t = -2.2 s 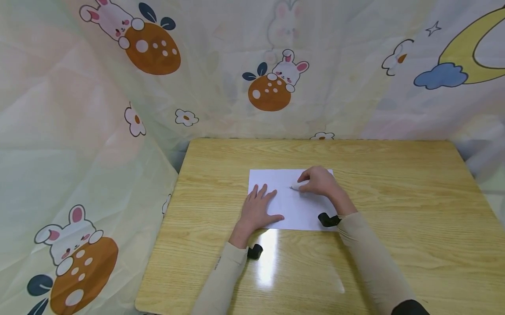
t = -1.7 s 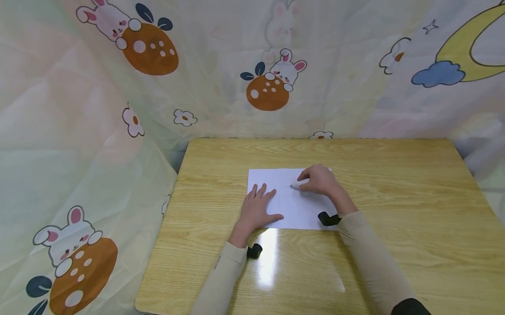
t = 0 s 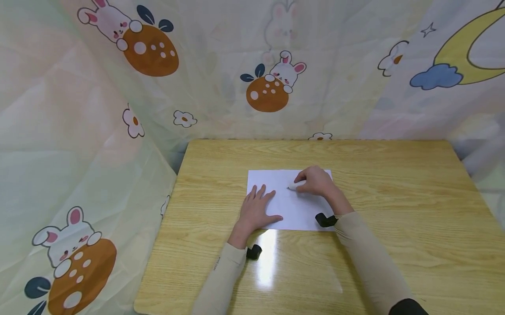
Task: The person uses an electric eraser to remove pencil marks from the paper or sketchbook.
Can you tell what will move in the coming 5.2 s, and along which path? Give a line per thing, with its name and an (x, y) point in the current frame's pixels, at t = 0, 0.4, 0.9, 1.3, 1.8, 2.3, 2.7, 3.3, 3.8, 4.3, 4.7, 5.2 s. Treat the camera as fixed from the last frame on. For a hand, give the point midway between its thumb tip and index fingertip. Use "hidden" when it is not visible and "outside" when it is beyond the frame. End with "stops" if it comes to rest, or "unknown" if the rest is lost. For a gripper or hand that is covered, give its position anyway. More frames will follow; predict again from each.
white electric eraser: (297, 186) (296, 185) (293, 186) (294, 186) (296, 185) (299, 186) (298, 185) (294, 186) (299, 184) (296, 184) (307, 184) (318, 192)
right hand: (298, 188) (296, 187) (295, 188) (295, 189) (297, 188) (298, 188) (297, 188) (297, 188) (300, 187) (299, 187) (308, 185) (319, 194)

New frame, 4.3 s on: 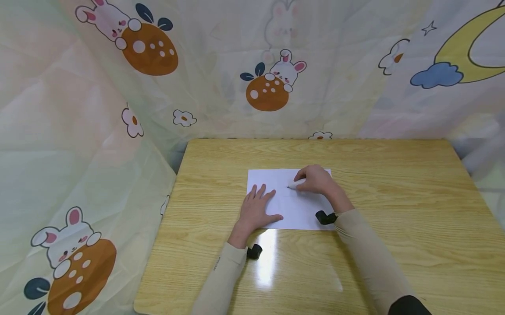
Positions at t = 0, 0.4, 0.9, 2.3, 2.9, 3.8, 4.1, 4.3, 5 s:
white electric eraser: (297, 184) (307, 183) (319, 192) (320, 194) (317, 196) stops
right hand: (299, 186) (308, 184) (319, 193) (321, 197) (318, 198) stops

